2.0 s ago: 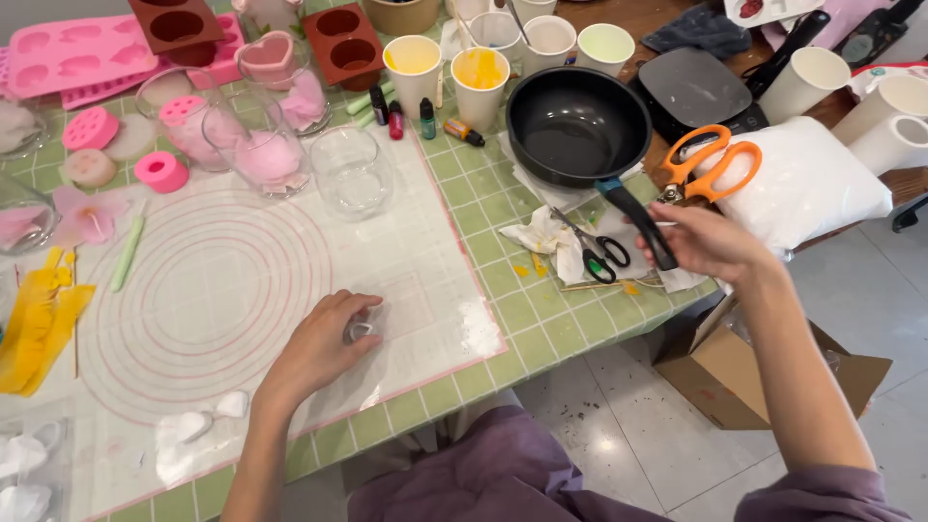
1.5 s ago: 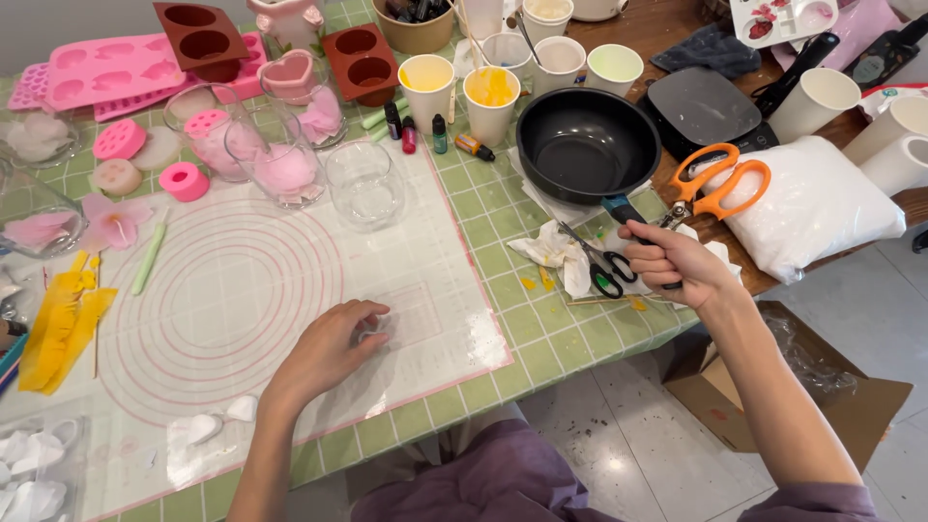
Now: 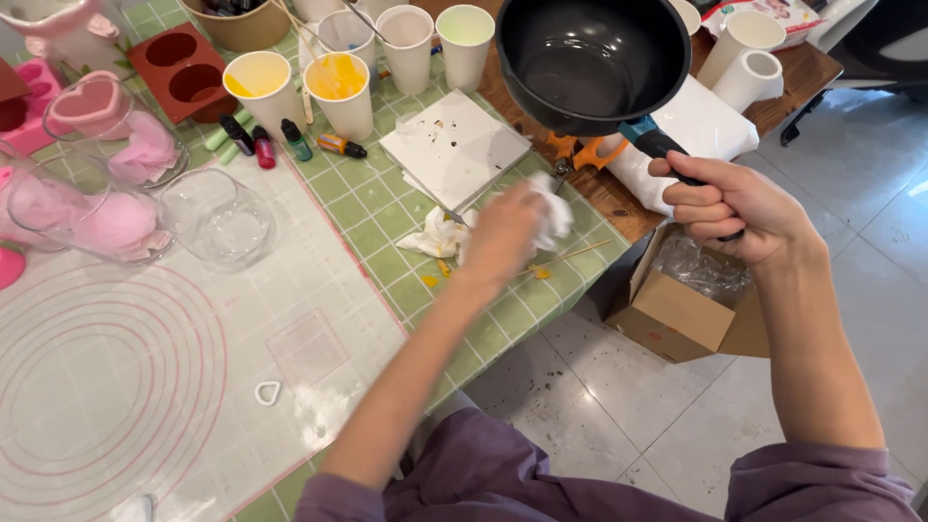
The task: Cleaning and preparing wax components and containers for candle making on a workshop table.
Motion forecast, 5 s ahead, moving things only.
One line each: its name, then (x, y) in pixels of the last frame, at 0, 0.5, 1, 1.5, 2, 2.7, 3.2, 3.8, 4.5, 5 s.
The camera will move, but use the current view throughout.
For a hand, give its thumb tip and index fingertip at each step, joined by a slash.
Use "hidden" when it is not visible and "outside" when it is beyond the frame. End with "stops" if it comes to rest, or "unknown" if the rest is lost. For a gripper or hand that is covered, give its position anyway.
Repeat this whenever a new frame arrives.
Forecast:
black saucepan with teal and black handle: (593, 58) (551, 59) (509, 66) (539, 47) (557, 45) (520, 57) (536, 67) (515, 78) (489, 101) (326, 218)
metal spoon: (365, 22) (365, 22) (365, 22) (365, 22) (365, 22) (365, 22) (365, 22) (344, 8) outside outside
crumpled white paper towel: (548, 210) (502, 175) (514, 180) (496, 156) (528, 155) (552, 204) (542, 212) stops
left hand: (530, 229)/(538, 218) (496, 196)/(483, 159) (508, 155)/(511, 151) (530, 187)/(508, 166) (547, 192)/(551, 181) (551, 249)/(559, 229) (447, 178)/(449, 169) (373, 7)/(361, 17) outside outside
right hand: (683, 156)/(665, 169) (657, 167)/(643, 178) (646, 174)/(626, 188) (664, 162)/(645, 174) (672, 161)/(649, 172) (628, 168)/(608, 180) (615, 167)/(598, 183) (588, 178)/(574, 193) (583, 209)/(568, 225) (482, 294)/(471, 314)

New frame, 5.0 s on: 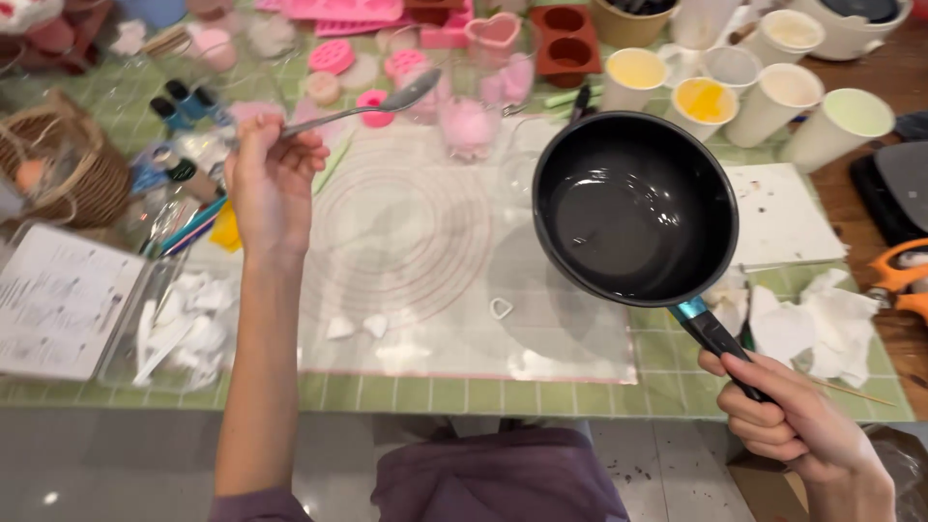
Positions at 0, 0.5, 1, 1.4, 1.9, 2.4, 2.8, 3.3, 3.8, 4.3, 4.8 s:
black saucepan with teal and black handle: (635, 207) (460, 190) (405, 170) (401, 166) (394, 159) (388, 160) (389, 160) (393, 161) (404, 158) stops
metal spoon: (389, 103) (259, 160) (273, 174) (251, 185) (259, 191) (272, 196) (276, 197) (278, 198) stops
left hand: (266, 125)/(276, 124) (222, 225)/(228, 196) (295, 250)/(299, 218) (269, 240)/(271, 230) (274, 241)/(275, 233) (282, 245)/(284, 237) stops
right hand: (738, 362)/(712, 371) (537, 315)/(533, 331) (477, 280)/(479, 299) (472, 272)/(478, 293) (467, 264)/(475, 285) (463, 262)/(473, 283) (463, 262)/(479, 283) (468, 263)/(483, 284) (478, 261)/(494, 280) (490, 262)/(507, 281) (488, 261)/(507, 280)

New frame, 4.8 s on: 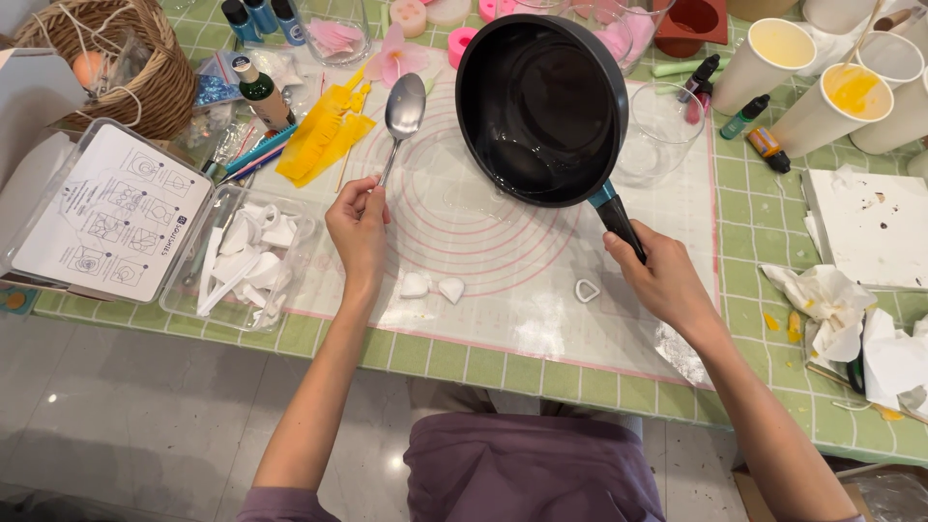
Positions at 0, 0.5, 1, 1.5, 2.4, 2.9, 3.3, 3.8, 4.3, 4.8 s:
black saucepan with teal and black handle: (541, 112) (528, 106) (510, 102) (499, 104) (489, 106) (471, 120) (505, 83) (497, 91) (720, 94) outside
metal spoon: (397, 139) (395, 138) (390, 134) (379, 129) (374, 127) (368, 126) (408, 166) (446, 179) (433, 178) (452, 186)
left hand: (381, 189)/(382, 181) (380, 187)/(381, 181) (375, 186)/(378, 178) (368, 187)/(369, 177) (363, 185)/(365, 175) (359, 186)/(361, 178) (375, 220)/(377, 208) (405, 253)/(417, 215) (387, 219)/(389, 214) (419, 221)/(418, 205)
right hand: (607, 238)/(618, 262) (599, 232)/(614, 256) (585, 228)/(598, 245) (584, 227)/(595, 240) (587, 231)/(600, 228) (588, 232)/(605, 222) (596, 221)/(610, 224) (590, 232)/(606, 236) (703, 272)/(683, 286) outside/(922, 387)

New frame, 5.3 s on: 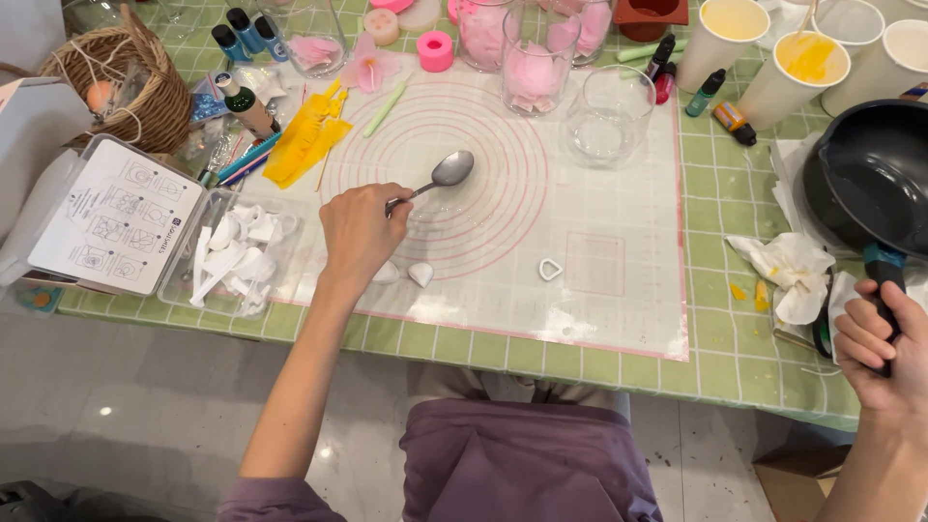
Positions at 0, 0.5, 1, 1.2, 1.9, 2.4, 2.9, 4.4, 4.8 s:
black saucepan with teal and black handle: (880, 181) (836, 151) stops
metal spoon: (436, 181) (445, 174) (432, 165) (417, 167) (415, 174) (403, 176) (392, 168) (395, 203) (378, 206)
left hand: (404, 206)/(407, 196) (416, 196)/(421, 188) (406, 186)/(411, 180) (390, 190)/(395, 182) (389, 196)/(392, 188) (376, 196)/(379, 190) (367, 192)/(370, 185) (367, 233)/(369, 224) (349, 239)/(352, 230)
right hand: (888, 289)/(878, 307) (859, 256)/(843, 254) (574, 216)/(580, 219) (576, 221)/(581, 229) stops

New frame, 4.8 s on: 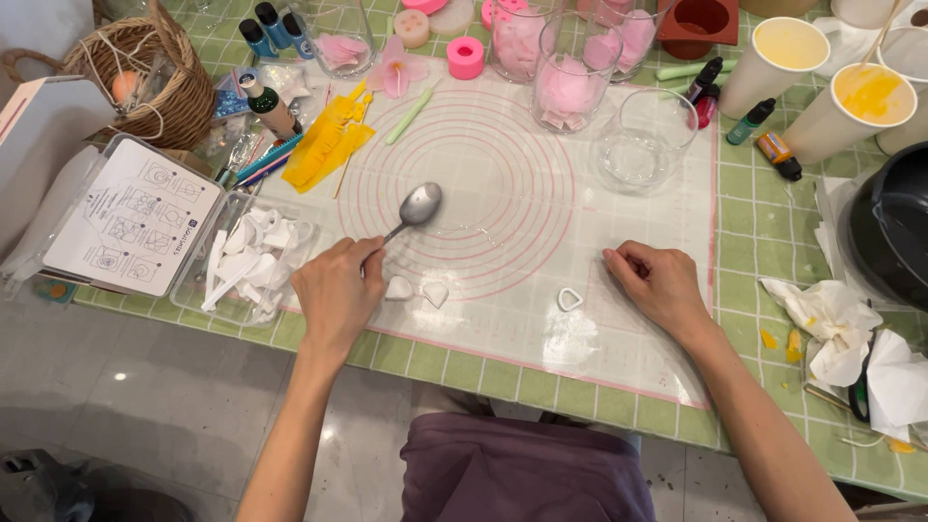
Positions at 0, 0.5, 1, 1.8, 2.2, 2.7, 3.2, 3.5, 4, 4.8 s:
metal spoon: (406, 222) (440, 231) (450, 244) (469, 215) (476, 216) (501, 213) (497, 210) (488, 224) (485, 173) (466, 168)
left hand: (375, 254)/(379, 245) (408, 261)/(410, 251) (419, 273)/(422, 266) (438, 243)/(443, 233) (438, 239)/(445, 229) (460, 233)/(466, 226) (460, 228)/(465, 220) (449, 237)/(453, 230) (451, 190)/(456, 182) (433, 184)/(440, 176)

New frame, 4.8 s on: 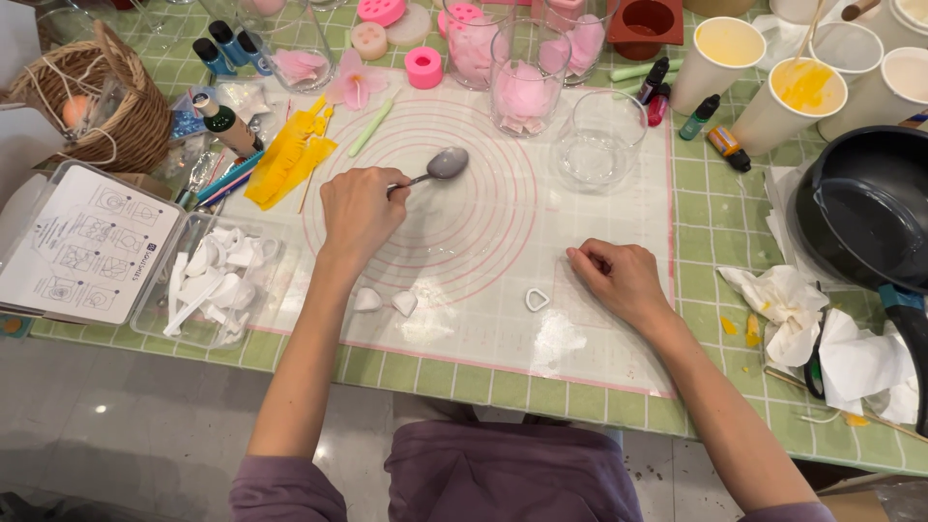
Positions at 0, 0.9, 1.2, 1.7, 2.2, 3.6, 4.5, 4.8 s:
metal spoon: (431, 174) (378, 182) (371, 180) (399, 206) (405, 215) (431, 233) (455, 176) (462, 219)
left hand: (399, 192)/(405, 184) (351, 204)/(351, 194) (343, 204)/(344, 194) (371, 232)/(372, 224) (376, 242)/(379, 233) (392, 255)/(398, 248) (421, 193)/(427, 186) (421, 232)/(427, 224)

